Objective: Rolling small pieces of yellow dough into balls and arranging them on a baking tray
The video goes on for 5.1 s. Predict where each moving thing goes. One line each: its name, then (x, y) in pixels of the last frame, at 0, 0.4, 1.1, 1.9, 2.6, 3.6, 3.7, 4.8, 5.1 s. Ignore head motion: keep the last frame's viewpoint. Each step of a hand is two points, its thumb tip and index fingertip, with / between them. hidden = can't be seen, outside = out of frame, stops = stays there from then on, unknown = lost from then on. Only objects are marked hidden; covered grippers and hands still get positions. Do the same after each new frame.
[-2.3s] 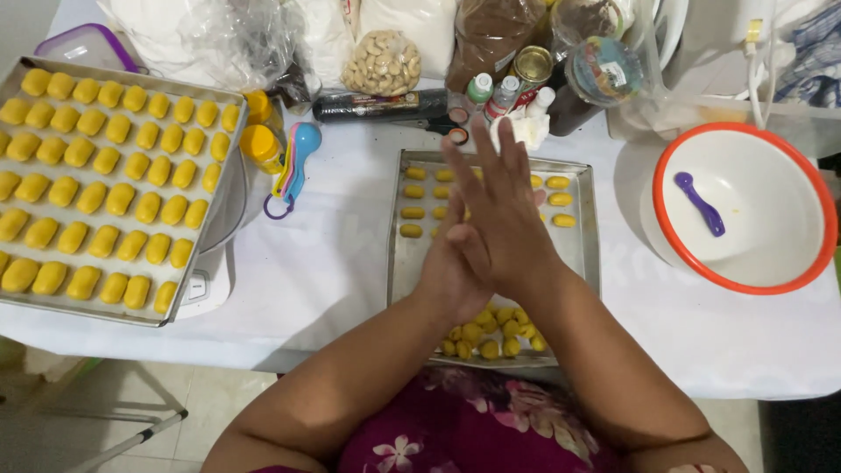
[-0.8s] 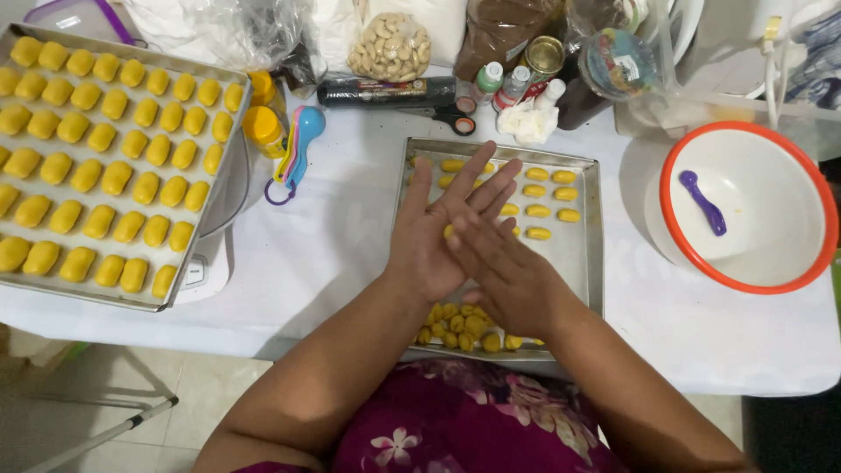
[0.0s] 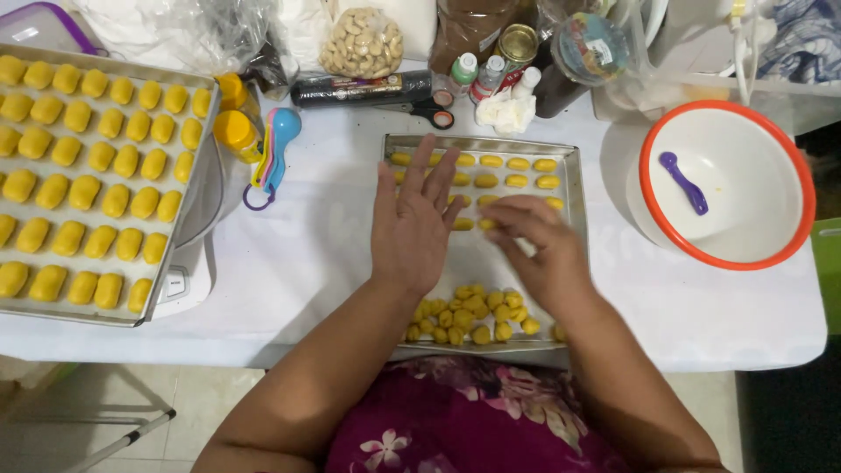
yellow dough piece: (488, 223) (551, 224) stops
yellow dough piece: hidden hidden (519, 307) hidden hidden hidden (437, 236) (414, 223) (408, 218)
left hand: (379, 162)/(428, 132) (347, 157)/(396, 126) (346, 153)/(396, 122) (459, 215)/(515, 179) (397, 176)/(479, 138) (412, 169)/(477, 153) (390, 155)/(461, 134) (369, 155)/(439, 128) (364, 159)/(434, 133)
right hand: (484, 234)/(479, 209) (551, 226)/(548, 221) (522, 312)/(519, 296) (417, 290)/(387, 220) (404, 313)/(370, 216) (429, 227)/(417, 143) (464, 232)/(423, 146) (427, 294)/(410, 239) (429, 277)/(415, 224)

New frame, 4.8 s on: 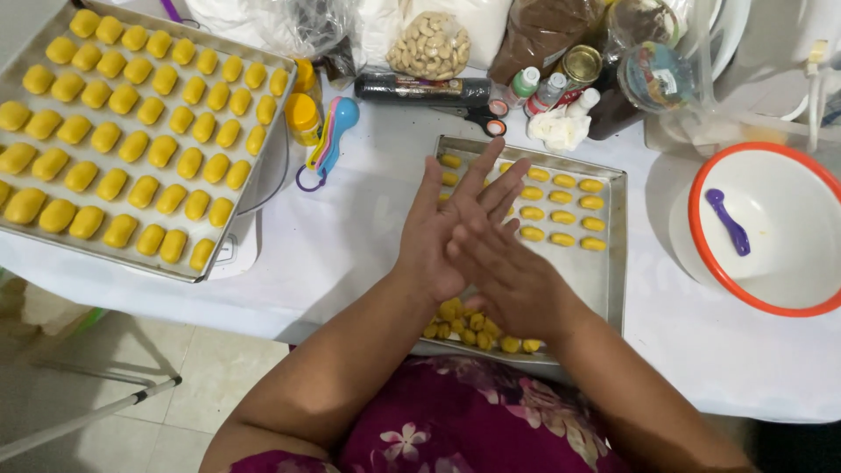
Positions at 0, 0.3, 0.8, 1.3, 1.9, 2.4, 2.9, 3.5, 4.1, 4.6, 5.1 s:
yellow dough piece: (471, 228) (466, 223) (438, 241) (456, 231) (439, 246) stops
yellow dough piece: hidden hidden hidden hidden hidden (441, 278) (476, 259) hidden hidden hidden hidden
left hand: (433, 158)/(501, 141) (427, 161)/(496, 145) (395, 172)/(446, 139) (299, 159)/(342, 114) (321, 164)/(365, 123) (349, 164)/(394, 129) (428, 213)/(466, 176) (481, 199)/(518, 164) (461, 182)/(520, 158) (442, 219)/(499, 177) (485, 203)/(531, 173)
right hand: (465, 300)/(457, 244) (469, 283)/(464, 230) (441, 262)/(433, 212) (463, 235)/(453, 217) (448, 248)/(438, 243) (444, 280)/(439, 257) (499, 247)/(483, 191) (479, 261)/(476, 172) (464, 317)/(436, 216) (491, 256)/(491, 153) (450, 331)/(412, 236)

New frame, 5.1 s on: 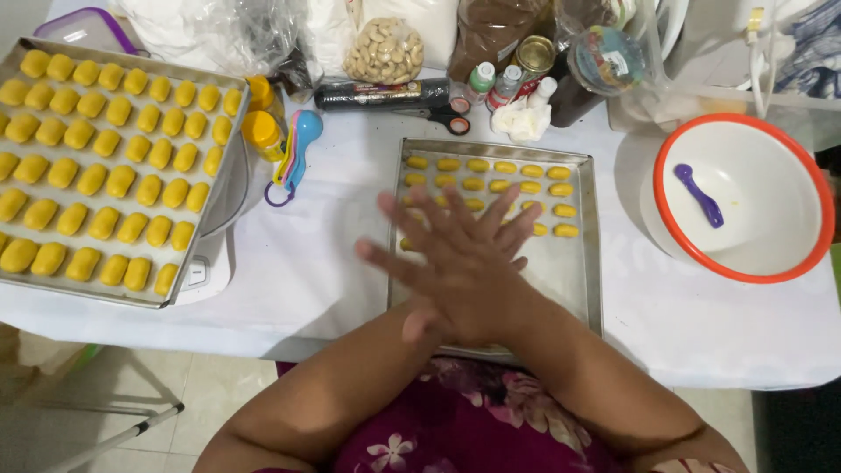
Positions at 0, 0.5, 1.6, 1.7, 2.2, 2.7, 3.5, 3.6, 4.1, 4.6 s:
yellow dough piece: hidden (471, 247) (435, 233) (437, 233) (425, 236) (429, 233) (449, 244) (449, 244) (449, 244) hidden
yellow dough piece: hidden hidden hidden hidden hidden hidden hidden hidden (525, 275) (471, 265)
left hand: (443, 200)/(490, 165) (421, 180)/(487, 168) (389, 174)/(470, 157) (389, 175)/(469, 157) (378, 180)/(457, 158) (354, 171)/(412, 130) (299, 168)/(351, 122) (308, 167)/(358, 123) (382, 180)/(429, 150) (440, 191)/(496, 176)
right hand: (413, 330)/(370, 239) (521, 228)/(459, 144) (446, 305)/(435, 253) (450, 297)/(441, 241) (440, 296)/(433, 240) (431, 241)/(428, 207) (473, 263)/(460, 259) (475, 296)/(469, 290) (535, 277)/(524, 261) (479, 267)/(478, 255)

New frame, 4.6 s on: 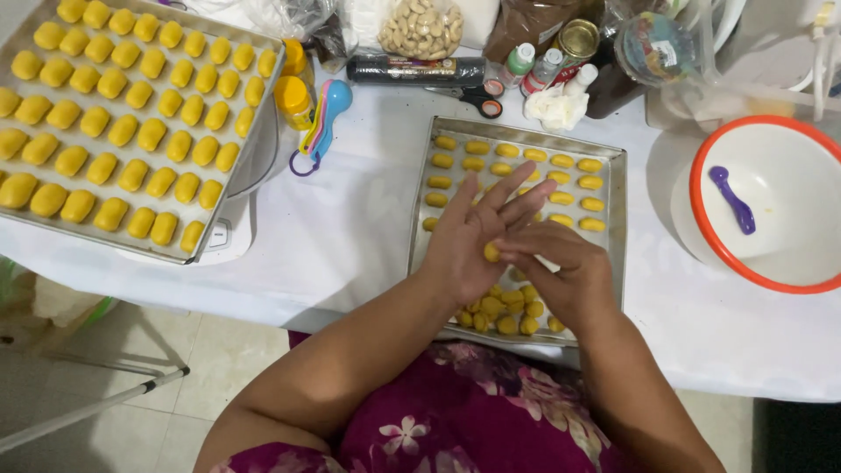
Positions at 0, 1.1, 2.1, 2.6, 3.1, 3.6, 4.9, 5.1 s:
yellow dough piece: (493, 251) (495, 224) hidden hidden hidden hidden (468, 232) (529, 208)
left hand: (467, 173)/(526, 162) (479, 155)/(536, 150) (444, 172)/(523, 154) (469, 291)/(477, 202) (473, 169)/(544, 164) (451, 156)/(528, 147) (412, 152)/(465, 116) (381, 139)/(429, 100)
right hand: (501, 253)/(502, 240) (503, 224)/(496, 186) (476, 250)/(473, 157) (487, 269)/(478, 165) (496, 228)/(497, 134) (482, 289)/(473, 234) (475, 240)/(470, 211) (518, 220)/(525, 191)

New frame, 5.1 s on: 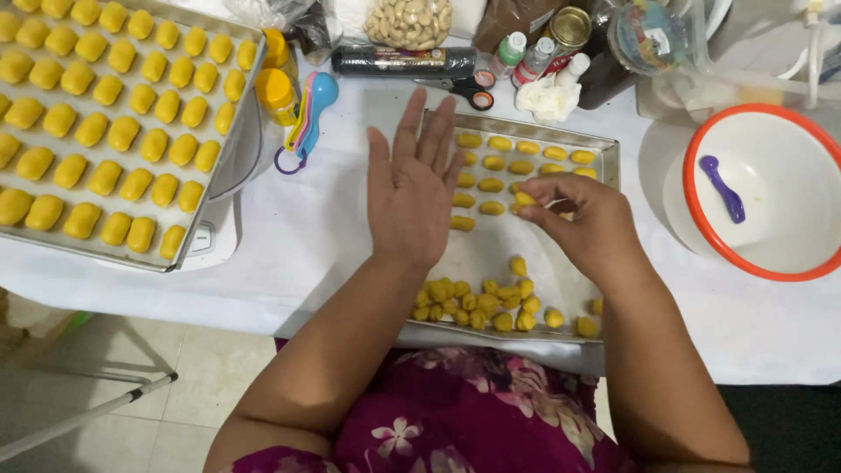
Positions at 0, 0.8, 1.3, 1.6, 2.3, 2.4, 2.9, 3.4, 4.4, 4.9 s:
yellow dough piece: (524, 200) (489, 225) (459, 184) stops
yellow dough piece: (518, 265) (518, 265) (530, 237) (484, 244) hidden hidden hidden hidden (483, 206) (388, 143)
left hand: (371, 131)/(420, 90) (386, 136)/(431, 100) (432, 144)/(476, 119) (470, 160)/(529, 149) (455, 159)/(530, 150) (434, 148)/(508, 112) (467, 217)/(486, 151) (435, 142)/(511, 95) (448, 131)/(514, 125) (331, 70)/(405, 35)
right hand: (513, 213)/(520, 183) (499, 231)/(494, 224) (526, 248)/(527, 225) (497, 243)/(483, 205) (482, 228)/(484, 133) (452, 276)/(439, 179) (493, 214)/(501, 111) (461, 235)/(455, 132) (601, 188)/(550, 94) (600, 220)/(605, 202)

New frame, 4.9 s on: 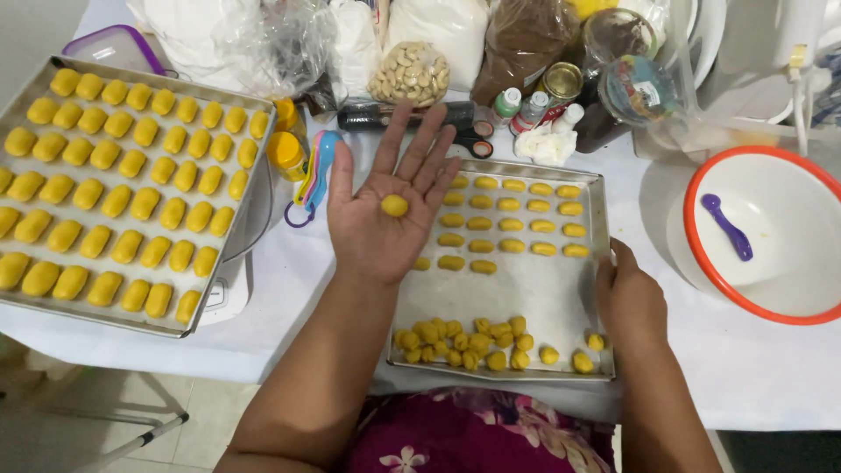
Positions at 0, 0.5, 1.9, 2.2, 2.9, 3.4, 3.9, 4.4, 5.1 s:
small metal baking tray: (506, 268) (482, 233) stops
yellow dough piece: (394, 205) (458, 182) (450, 174) (455, 189) (505, 245) (502, 246) hidden hidden hidden
left hand: (340, 142)/(409, 106) (422, 113)/(488, 96) (415, 116)/(483, 104) (421, 118)/(484, 107) (406, 119)/(459, 101) (411, 119)/(464, 102) (421, 119)/(475, 105) (401, 118)/(474, 96) (393, 117)/(460, 96)
right hand: (607, 264)/(612, 243) (562, 185)/(564, 139) (460, 231)/(448, 183) (469, 206)/(465, 162) (506, 253)/(506, 240) (502, 260)/(494, 249) (486, 253)/(477, 243) (445, 235)/(432, 191) (445, 241)/(426, 199)

